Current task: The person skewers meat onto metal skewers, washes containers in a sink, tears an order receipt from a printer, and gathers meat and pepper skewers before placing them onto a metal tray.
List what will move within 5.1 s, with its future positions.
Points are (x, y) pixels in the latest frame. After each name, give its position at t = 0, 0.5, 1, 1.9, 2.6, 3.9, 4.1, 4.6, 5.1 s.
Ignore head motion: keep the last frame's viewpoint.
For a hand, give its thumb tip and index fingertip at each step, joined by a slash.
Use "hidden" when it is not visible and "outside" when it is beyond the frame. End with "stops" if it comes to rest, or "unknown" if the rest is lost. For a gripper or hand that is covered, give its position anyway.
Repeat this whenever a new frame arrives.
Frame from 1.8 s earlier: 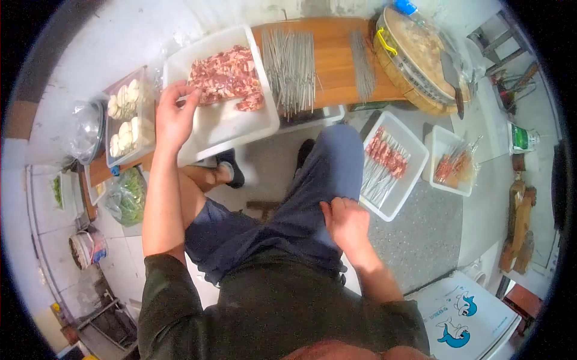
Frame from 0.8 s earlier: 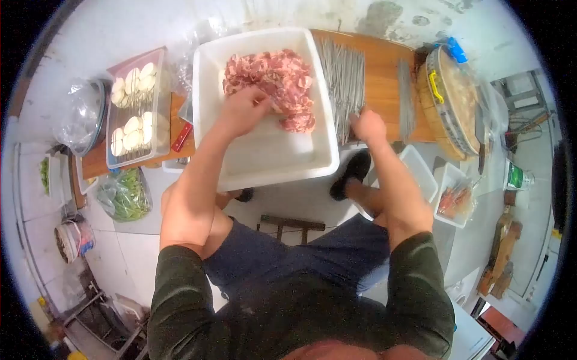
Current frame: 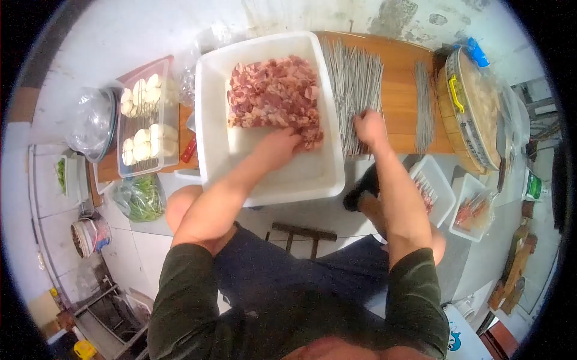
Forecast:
thin metal skewer: hidden hidden hidden hidden (294, 197) (299, 196) (299, 195) (303, 192) (319, 175)
raw meat chunk: hidden hidden hidden (271, 152) (258, 148) (275, 162) (272, 161) (279, 161) (309, 155)
left hand: (296, 151)/(294, 143) (294, 153)/(291, 146) (287, 140)/(287, 141) (260, 144)/(270, 140) (245, 140)/(258, 135) (266, 148)/(278, 147) (258, 146)/(272, 144) (269, 147)/(281, 151) (295, 140)/(296, 143)
right hand: (355, 116)/(361, 115) (383, 191)/(389, 173) (356, 235)/(355, 220) (321, 237)/(320, 226) (319, 235)/(318, 226) (318, 233)/(316, 223) (319, 231)/(317, 222) (324, 228)/(322, 219) (332, 206)/(329, 198)

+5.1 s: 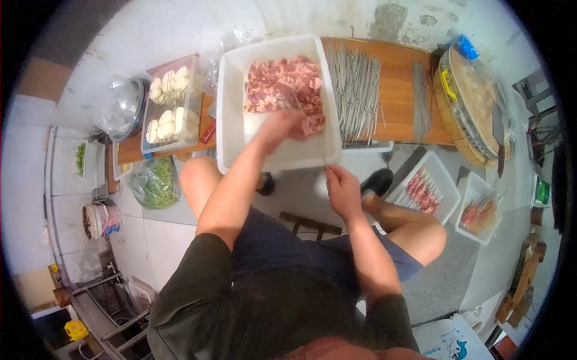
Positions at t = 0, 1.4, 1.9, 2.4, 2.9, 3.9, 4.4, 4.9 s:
thin metal skewer: (318, 144) (315, 162) (315, 158) (343, 151) (360, 149) (364, 150) (364, 149) (357, 150)
raw meat chunk: (309, 127) (306, 148) (308, 146) (337, 135) (356, 131) (360, 132) (361, 130) (353, 132)
raw meat chunk: (298, 127) (278, 115) (284, 117) hidden hidden hidden hidden hidden
left hand: (298, 114)/(299, 118) (270, 107)/(273, 105) (284, 112)/(284, 109) (299, 138)/(300, 129) (306, 115)/(307, 106) (294, 100)/(297, 104) (316, 108)/(315, 96) (293, 94)/(300, 99)
right hand: (329, 171)/(328, 167) (332, 193)/(330, 187) (334, 191)/(332, 184) (353, 183)/(351, 178) (366, 181)/(363, 176) (369, 183)/(367, 178) (369, 181)/(365, 176) (364, 183)/(361, 177)

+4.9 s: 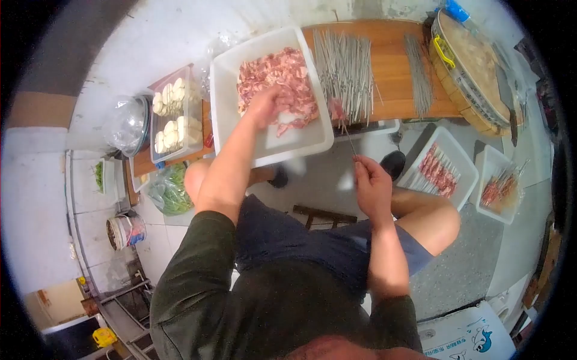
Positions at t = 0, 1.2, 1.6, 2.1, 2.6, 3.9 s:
thin metal skewer: (346, 132) (341, 134) (335, 136) (315, 145) stops
raw meat chunk: (339, 114) (332, 116) (327, 120) (306, 133) (305, 131) (301, 131)
left hand: (278, 87)/(286, 90) (303, 100)/(305, 92) (278, 91)/(291, 90) (263, 94)/(278, 89) (267, 93)/(281, 91) (267, 99)/(274, 93)
right hand: (357, 166)/(355, 160) (353, 166)/(353, 161) (350, 168)/(349, 162) (336, 176)/(334, 170) (336, 174)/(335, 169) (332, 172)/(330, 169)

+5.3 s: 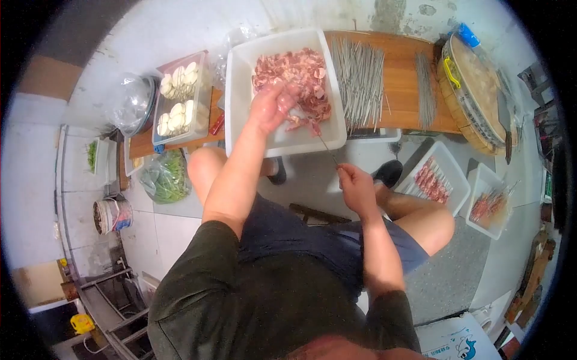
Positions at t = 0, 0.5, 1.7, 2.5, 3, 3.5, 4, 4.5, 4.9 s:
thin metal skewer: (323, 141) (323, 142) (319, 140) (310, 131) (317, 118) (334, 121) (345, 122) (344, 125) (339, 127)
raw meat chunk: (316, 130) (315, 130) (312, 128) (302, 118) (308, 101) (327, 102) (339, 103) (339, 106) (333, 108)
raw fatty meat chunk: (290, 97) (292, 98) (293, 101) (292, 105) (304, 93) (323, 94) (337, 94) (335, 98) (329, 100)
left hand: (280, 84)/(286, 83) (283, 83)/(291, 85) (282, 85)/(295, 88) (285, 91)/(298, 96) (270, 87)/(276, 91) (296, 125)/(297, 123) (268, 99)/(267, 97) (266, 106)/(267, 104) (270, 123)/(273, 112)
right hand: (341, 171)/(338, 168) (340, 171)/(339, 168) (337, 169)/(333, 167) (323, 158)/(320, 158) (330, 145)/(327, 144) (345, 150)/(341, 147) (354, 153)/(351, 150) (354, 155)/(350, 152) (351, 156)/(346, 153)

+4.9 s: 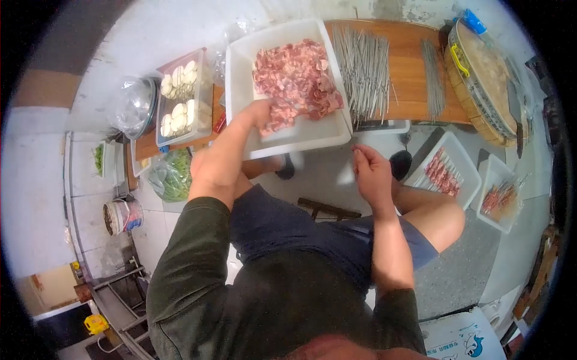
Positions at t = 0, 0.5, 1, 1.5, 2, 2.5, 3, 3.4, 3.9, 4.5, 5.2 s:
thin metal skewer: (343, 121) (344, 122) (347, 126) (346, 124) (343, 125) (336, 129) (328, 132) (331, 131) (331, 129) (324, 130) (315, 137)
raw meat chunk: (336, 103) (336, 103) (339, 106) (338, 106) (335, 107) (326, 111) (318, 117) (322, 116) (323, 115) (315, 117) (308, 126)
raw fatty meat chunk: (332, 94) (332, 94) (335, 97) (334, 97) (330, 98) (321, 102) (312, 109) (317, 108) (318, 106) (310, 109) (301, 118)
left hand: (273, 119)/(275, 107) (271, 96)/(278, 96) (269, 99)/(271, 101) (280, 99)/(272, 105) (264, 89)/(271, 91) (268, 88)/(274, 86) (275, 88)/(279, 83) (274, 94)/(279, 88) (274, 104)/(268, 110) (260, 90)/(270, 89) (264, 87)/(269, 84)
right hand: (356, 153)/(352, 150) (356, 153)/(353, 150) (359, 156)/(354, 153) (358, 156)/(355, 152) (356, 157)/(352, 153) (350, 161)/(347, 157) (346, 163)/(342, 159) (348, 163)/(346, 158) (348, 160)/(345, 156) (343, 162)/(341, 158) (337, 167)/(335, 164)

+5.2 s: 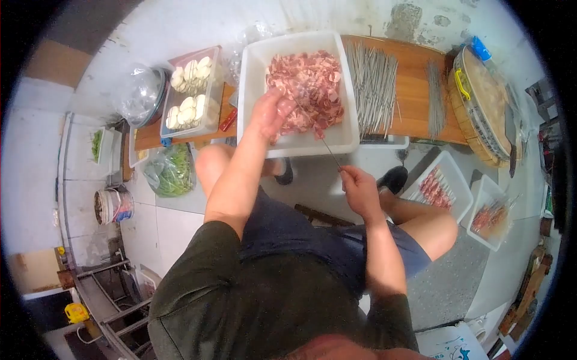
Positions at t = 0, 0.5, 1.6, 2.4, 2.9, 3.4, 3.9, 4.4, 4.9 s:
raw meat chunk: (286, 106) (286, 106) (290, 106) (291, 107) (291, 108) (291, 112) (288, 108) (294, 106) (302, 106)
left hand: (281, 90)/(286, 88) (282, 90)/(286, 88) (284, 88)/(291, 93) (284, 91)/(291, 92) (284, 91)/(292, 92) (287, 96)/(295, 99) (282, 91)/(288, 88) (290, 93)/(300, 94) (297, 97)/(309, 100)

